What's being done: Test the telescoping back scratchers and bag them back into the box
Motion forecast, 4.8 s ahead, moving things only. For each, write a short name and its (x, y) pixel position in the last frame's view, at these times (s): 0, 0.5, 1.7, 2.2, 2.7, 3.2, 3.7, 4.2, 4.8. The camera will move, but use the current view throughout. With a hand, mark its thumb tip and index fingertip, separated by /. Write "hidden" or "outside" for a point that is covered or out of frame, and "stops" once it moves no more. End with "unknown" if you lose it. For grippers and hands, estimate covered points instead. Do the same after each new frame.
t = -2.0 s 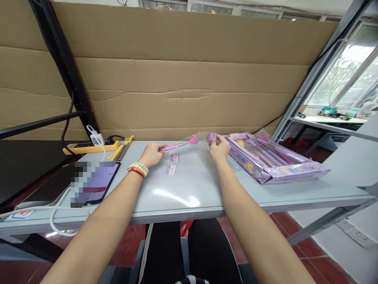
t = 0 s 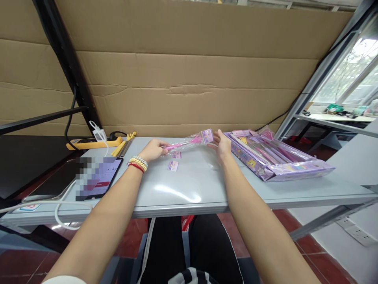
pink back scratcher in clear bag: (188, 142) (189, 150) (176, 127) (247, 124) (260, 148) (262, 147) hidden hidden hidden
left hand: (168, 152)/(172, 149) (171, 164)/(173, 160) (184, 151)/(184, 148) (157, 140)/(158, 141) (162, 143)/(163, 144) (163, 145)/(165, 146) (165, 149)/(166, 150) (171, 148)/(170, 154) (164, 147)/(164, 151)
right hand: (215, 130)/(212, 134) (208, 137)/(208, 139) (184, 151)/(193, 156) (252, 146)/(260, 151) (261, 159)/(275, 162) (256, 149)/(266, 149) (222, 131)/(220, 135) (218, 141)/(219, 146) (217, 142)/(218, 147)

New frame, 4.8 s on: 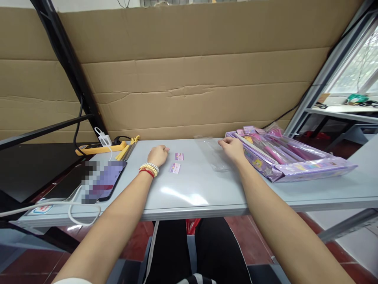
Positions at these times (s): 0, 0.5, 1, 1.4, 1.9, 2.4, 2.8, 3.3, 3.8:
yellow telescoping back scratcher: (131, 148) (132, 145) (158, 142) (181, 140) (190, 147) (193, 139) (213, 139) (192, 148) (190, 148)
left hand: (166, 149)/(166, 153) (146, 152)/(139, 151) unknown
right hand: (219, 142)/(221, 146) (216, 142)/(218, 147) (215, 142)/(217, 147) (209, 142)/(212, 133) (197, 144)/(199, 147) (245, 131)/(247, 136) (319, 132)/(323, 135) (210, 135)/(208, 143) (202, 144)/(205, 144)

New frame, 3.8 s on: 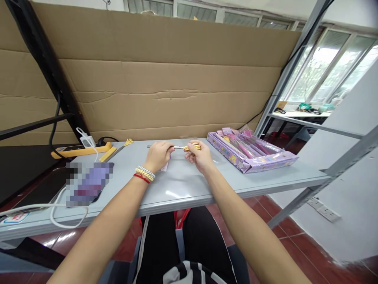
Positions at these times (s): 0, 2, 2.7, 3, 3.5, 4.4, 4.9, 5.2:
yellow telescoping back scratcher: (177, 147) (201, 145) (194, 147) (178, 147) (179, 144) (199, 141) (195, 142) (194, 143)
left hand: (172, 147)/(173, 148) (128, 133)/(130, 144) (142, 138)/(143, 149) (169, 144)/(167, 151) (165, 150)/(167, 149) (160, 155)/(164, 152) (160, 157)/(162, 158) (150, 152)/(150, 149)
right hand: (187, 144)/(190, 144) (273, 140)/(275, 144) (252, 139)/(255, 144) (189, 137)/(191, 141) (189, 133)/(191, 139) (186, 142)/(187, 142) (183, 147)/(184, 147) (182, 148)/(183, 148)

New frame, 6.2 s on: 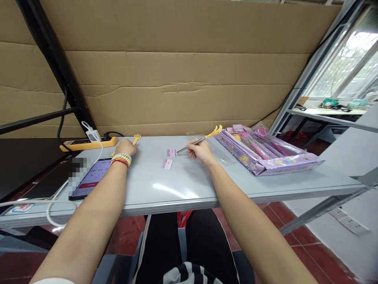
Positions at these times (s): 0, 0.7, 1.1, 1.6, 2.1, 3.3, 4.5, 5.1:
yellow telescoping back scratcher: (200, 140) (199, 143) (198, 143) (202, 143) (198, 145) (203, 150) (193, 151) (200, 137)
yellow handle grip: hidden (164, 145) (166, 146) (169, 148) (169, 148) (190, 155) hidden (136, 133)
left hand: (136, 146)/(135, 145) (165, 148)/(167, 146) (166, 148)/(169, 146) (171, 149)/(173, 151) (172, 149)/(173, 153) (196, 156)/(194, 164) (189, 153)/(184, 163) (152, 136)/(156, 137)
right hand: (186, 146)/(188, 146) (195, 133)/(187, 142) (194, 138)/(188, 142) (198, 140)/(192, 142) (198, 141)/(192, 143) (227, 131)/(219, 144) (216, 133)/(209, 143) (254, 132)/(257, 139)

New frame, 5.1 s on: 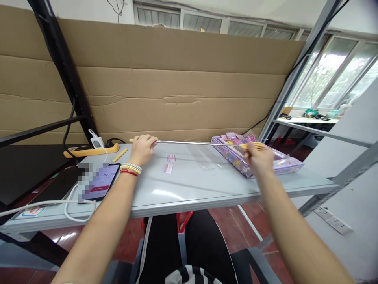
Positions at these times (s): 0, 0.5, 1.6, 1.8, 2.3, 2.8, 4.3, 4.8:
yellow telescoping back scratcher: (198, 144) (212, 147) (200, 145) (221, 148) (211, 152) (175, 165) (208, 144) (185, 151)
yellow handle grip: (142, 140) (142, 143) (139, 143) (143, 144) (149, 151) (155, 158) (133, 140) (165, 152)
left hand: (155, 143)/(158, 143) (155, 145)/(158, 145) (155, 145)/(153, 145) (155, 145)/(155, 144) (162, 147)/(158, 159) (176, 156)/(172, 165) (148, 141)/(149, 141) (183, 152)/(183, 152)
right hand: (243, 140)/(246, 145) (276, 144)/(282, 148) (253, 147)/(260, 143) (302, 147)/(311, 147) (285, 136)/(273, 150) (171, 167)/(177, 173) (287, 149)/(283, 148) (199, 145)/(196, 149)

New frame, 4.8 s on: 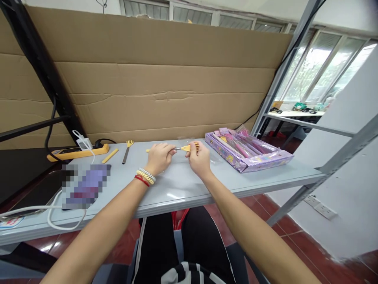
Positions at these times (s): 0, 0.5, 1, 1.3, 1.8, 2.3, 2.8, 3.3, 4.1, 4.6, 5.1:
yellow telescoping back scratcher: (178, 148) (195, 140) (202, 153) (201, 153) (193, 158) (195, 153) (195, 153) (194, 155) (195, 158) (191, 158) (188, 153)
yellow handle grip: (157, 150) (191, 155) (210, 170) (208, 170) (205, 172) (203, 169) (203, 169) (204, 170) (207, 172) (203, 173) hidden
clear plastic sleeve bag: (193, 154) (193, 154) (193, 154) (190, 152) (174, 152) (162, 179) (166, 194) (174, 197) (162, 150) (160, 138) (135, 136)
left hand: (176, 149)/(176, 150) (171, 149)/(167, 138) (167, 153)/(167, 151) (168, 153)/(167, 152) (168, 142)/(166, 143) (179, 160)/(175, 163) (180, 156)/(174, 150) (176, 164)/(179, 149) (145, 137)/(124, 130) (177, 156)/(174, 153) (158, 141)/(155, 143)
right hand: (191, 141)/(188, 146) (194, 132)/(195, 138) (195, 157)/(199, 156) (191, 162)/(198, 159) (181, 165)/(184, 158) (183, 149)/(186, 151) (184, 152)/(188, 152) (182, 151)/(187, 153) (185, 165)/(184, 159) (179, 158)/(182, 158) (184, 151)/(180, 153)

